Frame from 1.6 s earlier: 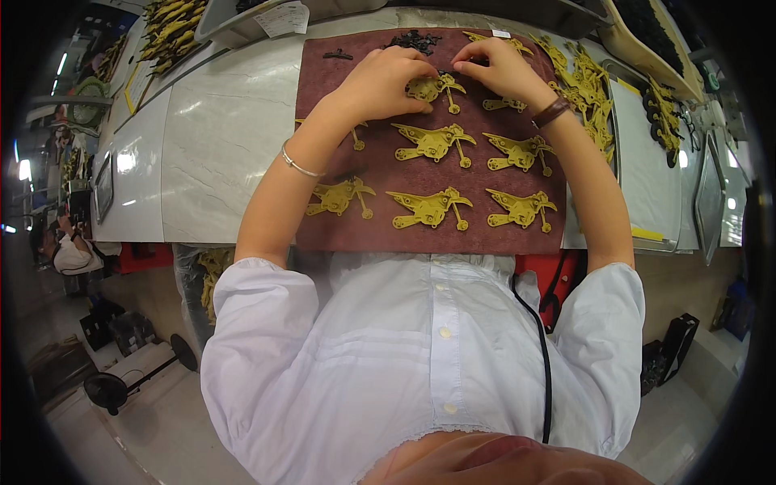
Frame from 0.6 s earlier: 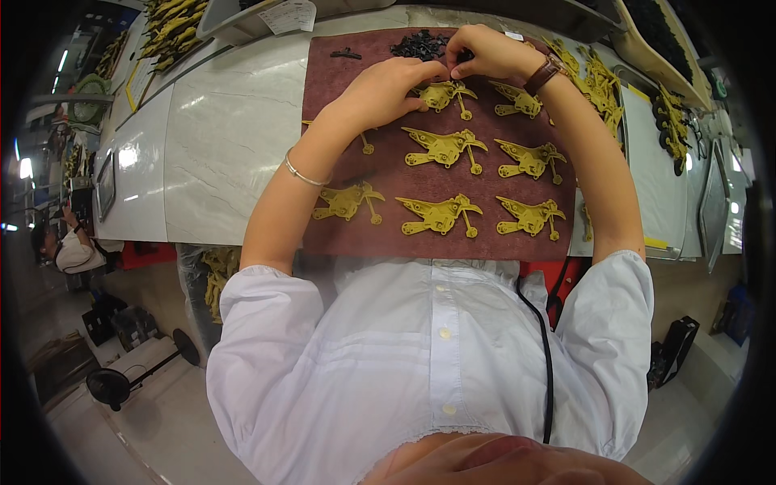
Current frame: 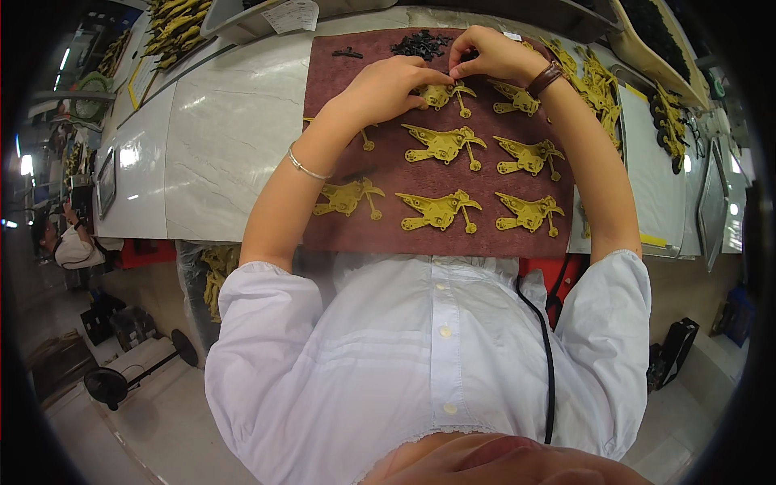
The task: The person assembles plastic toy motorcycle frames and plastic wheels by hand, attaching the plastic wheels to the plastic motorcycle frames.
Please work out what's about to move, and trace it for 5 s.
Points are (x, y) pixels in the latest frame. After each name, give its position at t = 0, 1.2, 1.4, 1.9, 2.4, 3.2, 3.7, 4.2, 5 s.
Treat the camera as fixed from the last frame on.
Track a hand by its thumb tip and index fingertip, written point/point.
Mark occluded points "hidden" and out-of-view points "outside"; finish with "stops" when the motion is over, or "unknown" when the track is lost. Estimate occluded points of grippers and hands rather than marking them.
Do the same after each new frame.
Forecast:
black toy handlebar: hidden (487, 114) (484, 123) (470, 136) (454, 127) (451, 128) (459, 124) stops
black toy handlebar: hidden hidden hidden hidden hidden hidden (476, 154) (470, 168) (462, 185)
left hand: (423, 104)/(447, 83) (470, 119)/(470, 101) (468, 123)/(471, 92) (455, 133)/(463, 109) (431, 161)/(436, 133) (431, 161)/(436, 134) (455, 177)/(458, 151) (456, 186)/(460, 173) (435, 205)/(455, 195)
right hand: (455, 76)/(458, 70) (475, 66)/(458, 92) (480, 79)/(469, 107) (481, 137)/(483, 143) (469, 128)/(471, 118) (466, 125)/(469, 116) (472, 165)/(462, 155) (479, 195)/(474, 173) (468, 246)/(446, 210)

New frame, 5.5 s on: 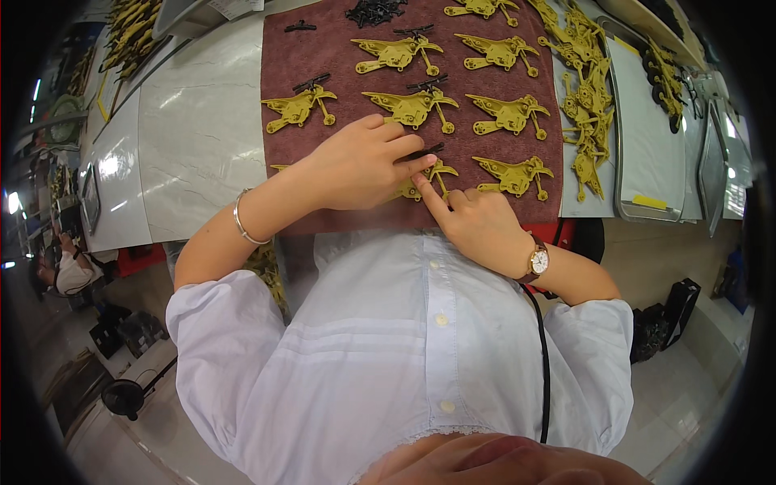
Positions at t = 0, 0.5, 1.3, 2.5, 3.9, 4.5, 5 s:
left hand: (397, 178)/(430, 163) (409, 166)/(429, 149) (426, 161)/(417, 149) (497, 191)/(501, 168) outside outside outside
right hand: (451, 215)/(424, 177) (459, 208)/(437, 174) (463, 217)/(435, 179) (535, 164)/(534, 149) (569, 99)/(563, 89) (565, 103)/(560, 95) (567, 106)/(561, 96)

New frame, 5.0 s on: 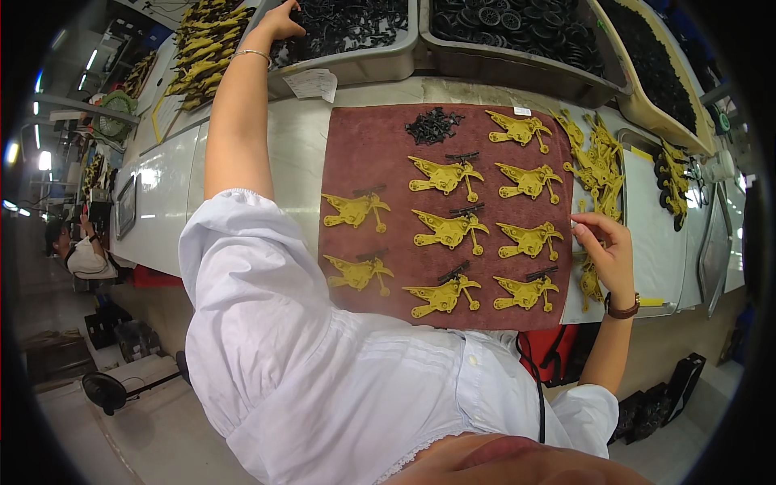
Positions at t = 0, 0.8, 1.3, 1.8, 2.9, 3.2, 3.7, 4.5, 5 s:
handful of black handlebars: (292, 18) (355, 126) (369, 132) (369, 140) (357, 138) (360, 138) (363, 138) (367, 146) (366, 151)
black toy handlebar: hidden hidden hidden hidden hidden hidden (379, 108) (545, 158) (562, 223)
left hand: (302, 36)/(296, 17) (361, 143)/(370, 112) (384, 158)/(390, 120) (365, 131)/(370, 109) (373, 149)/(369, 112) (378, 159)/(373, 116) (377, 151)/(374, 117) (369, 144)/(369, 115) (540, 229)/(543, 205)
right hand: (578, 230)/(574, 220) (570, 237)/(566, 225) (558, 235)/(554, 224) (546, 230)/(542, 219) (382, 137)/(376, 117) (380, 140)/(365, 121) (366, 121)/(371, 113) (538, 170)/(529, 166) (549, 235)/(550, 215)

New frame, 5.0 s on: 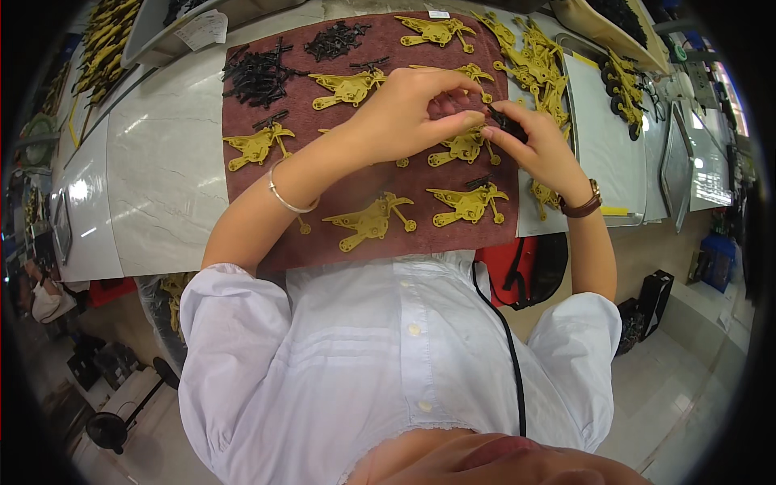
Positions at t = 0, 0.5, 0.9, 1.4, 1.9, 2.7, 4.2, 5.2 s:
black toy handlebar: (500, 119) (501, 118) (481, 119) (470, 123) (468, 123) (476, 119) stops
left hand: (473, 125)/(473, 100) (483, 117)/(471, 110) (473, 137)/(462, 117) (447, 158)/(447, 134) (446, 158)/(448, 131) (468, 66)/(462, 71) (429, 46)/(427, 21) (428, 46)/(431, 23)
right hand: (486, 134)/(484, 115) (514, 126)/(508, 126) (491, 123)/(495, 118) (483, 123)/(486, 115) (481, 124)/(484, 116) (479, 83)/(469, 64) (464, 14)/(461, 10) (457, 19)/(450, 16)

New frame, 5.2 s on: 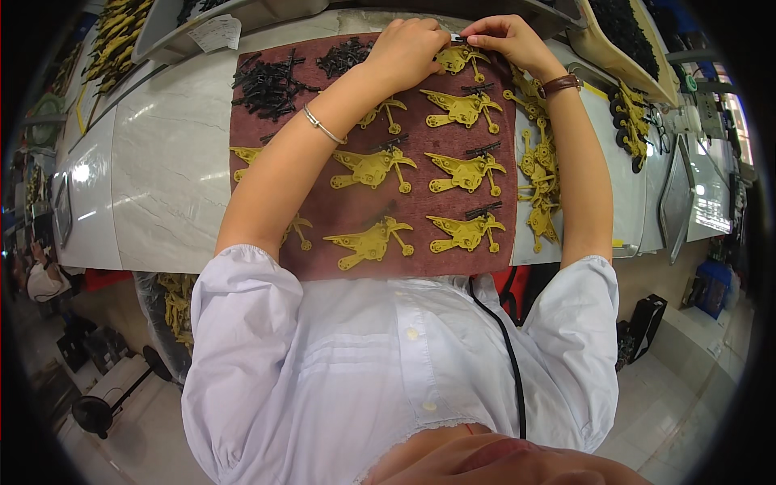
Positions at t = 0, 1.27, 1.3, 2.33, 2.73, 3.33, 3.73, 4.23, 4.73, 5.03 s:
handful of black toy wheels: hidden hidden hidden hidden hidden hidden outside outside outside (387, 102)
left hand: (438, 68)/(443, 44) (430, 95)/(426, 74) (433, 101)/(432, 78) (425, 117)/(429, 91) (358, 98)/(359, 71) (271, 107)/(270, 87) (266, 120)/(266, 101) (258, 124)/(258, 107) (282, 114)/(281, 89) (348, 116)/(342, 81)
right hand: (469, 41)/(462, 36) (489, 111)/(488, 77) (488, 113)/(488, 77) outside outside outside outside outside outside (386, 71)/(377, 81)

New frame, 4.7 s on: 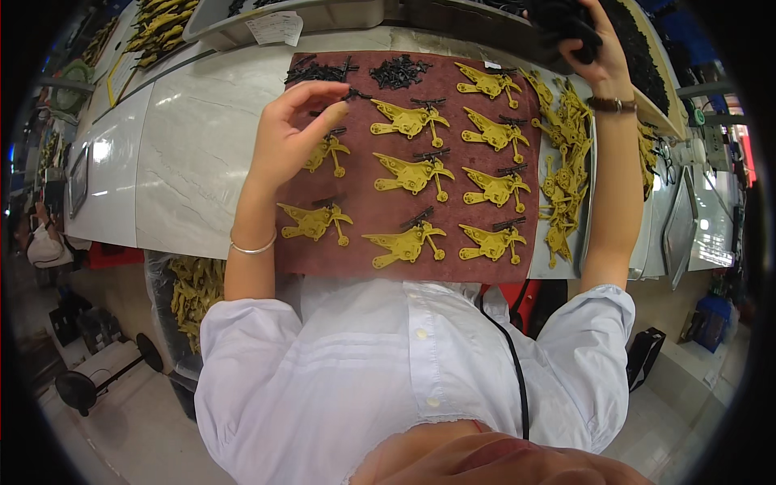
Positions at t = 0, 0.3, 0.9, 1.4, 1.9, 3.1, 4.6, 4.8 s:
handful of black toy wheels: (563, 27) (444, 116) (430, 148) (411, 157) (399, 182) (445, 183) (452, 209) (453, 209)
black spoked toy wheel: hidden hidden hidden hidden (366, 161) (338, 171) stops
black spoked toy wheel: hidden hidden hidden hidden hidden (376, 248) (379, 264) (378, 263)
left hand: (345, 112)/(345, 89) (415, 121)/(415, 91) (274, 161)/(272, 152) (282, 162)/(280, 156) (360, 162)/(362, 142) (367, 263)/(389, 238) (374, 283)/(390, 257) (384, 280)/(392, 246)
right hand: outside (448, 89)/(436, 96) (441, 126)/(427, 129) (420, 140)/(405, 134) (396, 184)/(383, 148) (458, 176)/(442, 156) (466, 203)/(451, 182) (469, 203)/(452, 180)

